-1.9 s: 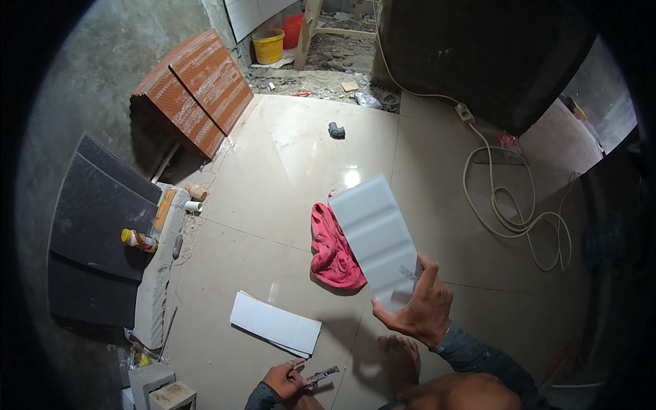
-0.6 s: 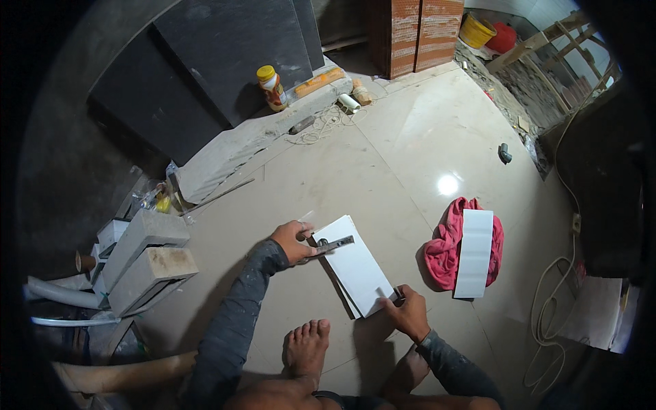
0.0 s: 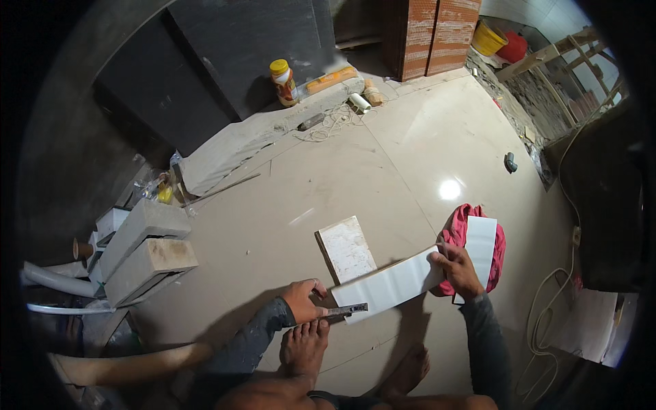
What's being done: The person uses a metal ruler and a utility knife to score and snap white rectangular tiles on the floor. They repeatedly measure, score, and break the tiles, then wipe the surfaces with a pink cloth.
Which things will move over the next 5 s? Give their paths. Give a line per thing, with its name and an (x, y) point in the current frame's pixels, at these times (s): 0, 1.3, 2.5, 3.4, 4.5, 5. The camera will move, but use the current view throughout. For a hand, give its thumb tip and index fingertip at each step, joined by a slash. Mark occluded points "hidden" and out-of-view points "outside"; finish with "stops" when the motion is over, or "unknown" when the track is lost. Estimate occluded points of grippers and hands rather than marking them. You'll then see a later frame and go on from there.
white rectangular tile: (390, 285) (357, 262) (351, 263) (358, 269) stops
metal ruler tool: (345, 310) (331, 253) (336, 232) (347, 244) stops
small thin utility blade: (443, 247) (415, 233) (366, 265) (375, 271) (376, 274) (348, 271)
left hand: (326, 311)/(324, 293) (314, 264)/(314, 264) (322, 240)/(313, 240) (328, 252)/(326, 255) (329, 255)/(325, 262) (325, 254)/(321, 261)
right hand: (429, 255)/(427, 258) (394, 236)/(397, 239) (341, 290)/(379, 271) (349, 297)/(386, 278) (353, 300)/(386, 279) (356, 282)/(352, 272)

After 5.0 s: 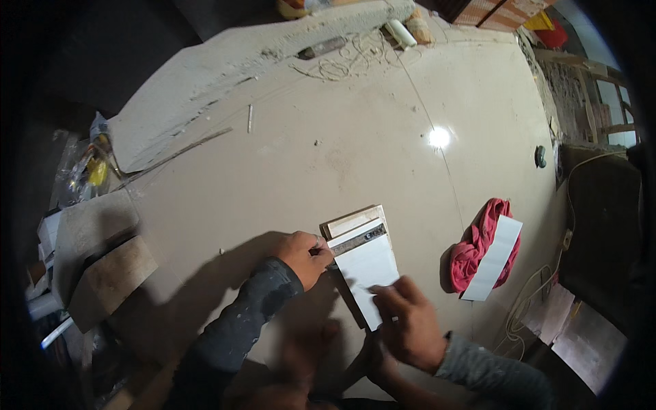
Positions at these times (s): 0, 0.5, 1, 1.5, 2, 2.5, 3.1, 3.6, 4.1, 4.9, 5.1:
white rectangular tile: (369, 272) (369, 272) (369, 272) (369, 272) (369, 272) (369, 272) (369, 272) (369, 272) (369, 272) (362, 237) (353, 208)
metal ruler tool: (357, 241) (356, 245) (357, 244) (358, 243) (358, 242) (359, 242) (359, 242) (358, 242) (356, 240) (338, 234) (319, 247)
small thin utility blade: (369, 290) (360, 249) (348, 256) (346, 255) (346, 254) (346, 253) (345, 254) (343, 253) (398, 264) (394, 231) (387, 207)
left hand: (328, 250)/(320, 255) (326, 253)/(320, 262) (326, 254)/(320, 263) (326, 253)/(321, 263) (328, 252)/(323, 261) (329, 253)/(323, 262) (327, 253)/(320, 262) (328, 253)/(321, 263) (328, 249)/(321, 255) (310, 251)/(306, 261) (294, 261)/(291, 270)
right hand: (380, 307)/(375, 293) (364, 264)/(368, 262) (352, 269)/(354, 263) (352, 271)/(351, 260) (353, 270)/(351, 260) (353, 268)/(351, 262) (352, 270)/(351, 262) (352, 269)/(351, 260) (367, 288)/(398, 260) (342, 258)/(396, 235) (346, 240)/(393, 210)

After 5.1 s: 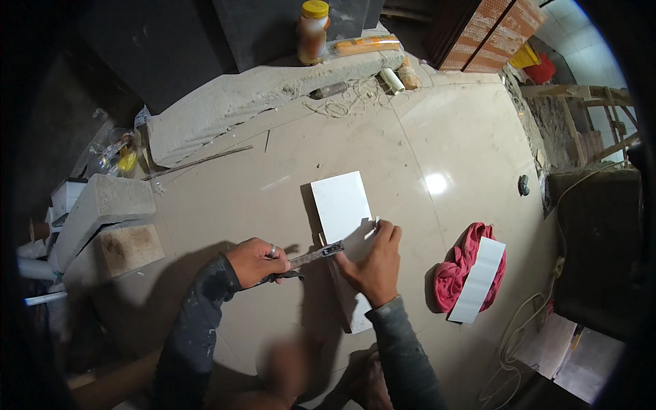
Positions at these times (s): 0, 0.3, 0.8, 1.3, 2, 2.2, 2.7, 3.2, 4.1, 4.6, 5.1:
metal ruler tool: (314, 255) (351, 291) (356, 289) (352, 291) (356, 294) (356, 292) stops
small thin utility blade: (375, 224) (402, 275) (393, 278) (389, 275) (356, 304) (347, 301) stops
left hand: (291, 265)/(287, 274) (326, 296)/(319, 298) (333, 294)/(325, 298) (333, 296)/(326, 302) (336, 298)/(327, 305) (335, 296)/(326, 302) (336, 295)/(327, 301) stops
right hand: (338, 252)/(380, 227) (386, 280)/(392, 279) (388, 286)/(384, 285) (379, 278)/(380, 285) (356, 315)/(358, 314) (347, 313)/(349, 313) (346, 309)/(350, 311) stops

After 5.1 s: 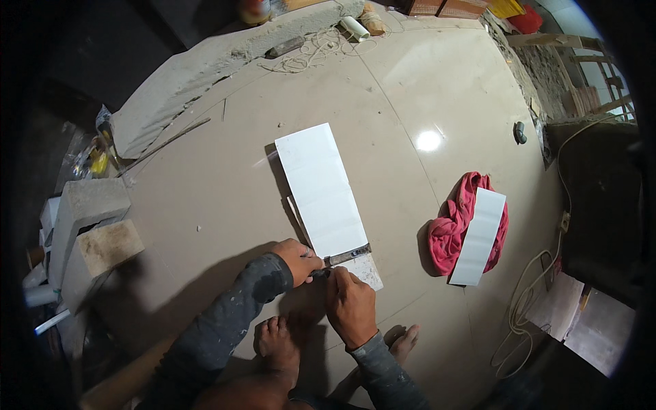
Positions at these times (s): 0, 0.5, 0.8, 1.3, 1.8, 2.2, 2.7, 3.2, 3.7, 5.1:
white rectangular tile: (479, 237) (479, 237) (479, 237) (479, 237) (479, 237) (479, 237) (479, 237) (479, 237) (479, 237) (494, 293)
white rectangular tile: (321, 192) (321, 192) (321, 192) (321, 192) (321, 192) (321, 194) (413, 199) (480, 230) (499, 240) (509, 296)
metal ruler tool: (346, 256) (347, 255) (346, 254) (346, 254) (344, 254) (326, 268) (320, 283) (330, 270) (313, 258) (323, 257)
small thin utility blade: (330, 266) (330, 266) (331, 265) (330, 264) (355, 250) (347, 191) (429, 204) (485, 236) (500, 241) hidden
left hand: (323, 261)/(315, 270) (323, 261)/(315, 269) (324, 260)/(316, 269) (322, 261)/(315, 268) (324, 260)/(313, 264) (311, 273)/(303, 266) (303, 287)/(296, 294) (308, 279)/(302, 285) (294, 272)/(290, 280) (300, 269)/(293, 278)
right hand: (333, 278)/(336, 281) (332, 277)/(336, 277) (334, 277)/(336, 279) (333, 275)/(337, 277) (354, 262)/(356, 263) (307, 223)/(356, 197) (383, 220)/(428, 217) (460, 242)/(491, 239) (474, 241)/(502, 247) (490, 281)/(491, 296)

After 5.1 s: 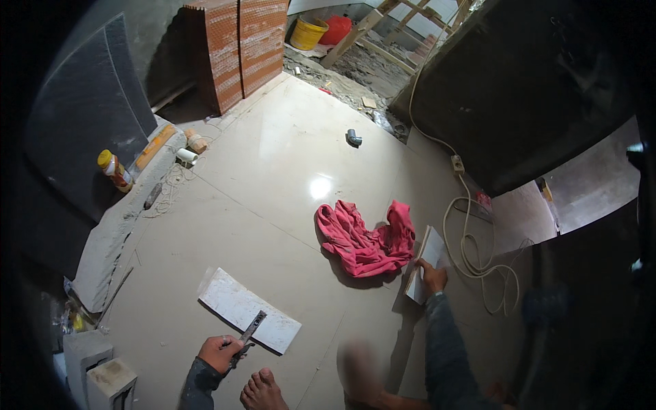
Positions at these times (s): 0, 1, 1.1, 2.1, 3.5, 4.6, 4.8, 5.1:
white rectangular tile: (427, 262) (425, 276) stops
metal ruler tool: (252, 327) (320, 374) (320, 375) hidden hidden hidden (240, 344) (239, 345)
pink cloth: (365, 244) (339, 249) (331, 252) (232, 282) (224, 288) (271, 304) (323, 334) (245, 297)
small thin utility blade: hidden hidden hidden hidden (239, 309) (283, 325) (272, 315) (254, 297)
left hand: (241, 343)/(242, 352) (304, 377)/(296, 338) (303, 378)/(298, 345) (300, 367)/(298, 356) (298, 360)/(299, 356) (226, 320)/(225, 315) (218, 325)/(218, 297) (214, 321)/(219, 288)
right hand: (416, 261)/(432, 270) (357, 262)/(347, 236) (350, 274)/(336, 248) (265, 302)/(238, 291) (244, 315)/(220, 310) (292, 339)/(269, 326) (341, 357)/(316, 349) (262, 314)/(241, 295)

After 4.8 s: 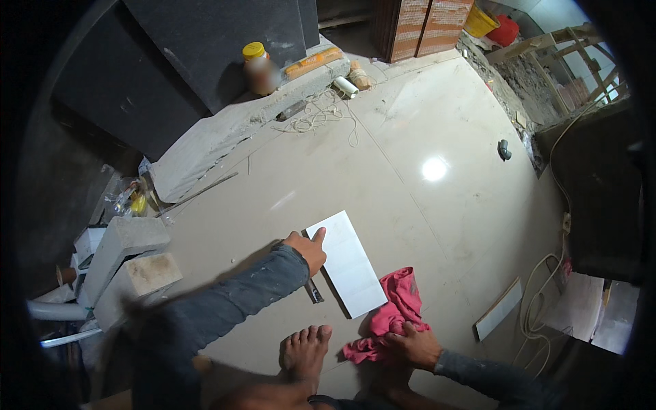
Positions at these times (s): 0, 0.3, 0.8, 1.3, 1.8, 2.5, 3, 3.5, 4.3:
white rectangular tile: (346, 264) (346, 264) (346, 264) (346, 264) (346, 264) (346, 264) (335, 253) (339, 266) (338, 265)
metal ruler tool: (313, 290) (311, 290) (309, 291) (316, 287) (317, 283) (334, 245) (326, 240) (333, 245) (334, 244)
pink cloth: (393, 316) (348, 251) (362, 274) (371, 276) (394, 338) (463, 291) stops
small thin utility blade: (362, 278) (357, 255) (371, 264) (383, 305) (393, 342) (374, 299) (357, 261) (362, 276) (365, 275)
left hand: (301, 264)/(314, 236) (300, 259)/(321, 228) (303, 262)/(320, 229) (296, 266)/(317, 232) (297, 264)/(315, 226) (316, 260)/(312, 264) (307, 251)/(302, 256) (314, 255)/(307, 259) (314, 255)/(311, 259)
right hand: (395, 345)/(380, 327) (356, 274)/(346, 248) (371, 287)/(361, 260) (381, 303)/(373, 279) (396, 352)/(386, 339) (367, 255)/(388, 225) (330, 274)/(366, 247) (329, 292)/(368, 267) (328, 291)/(370, 268)

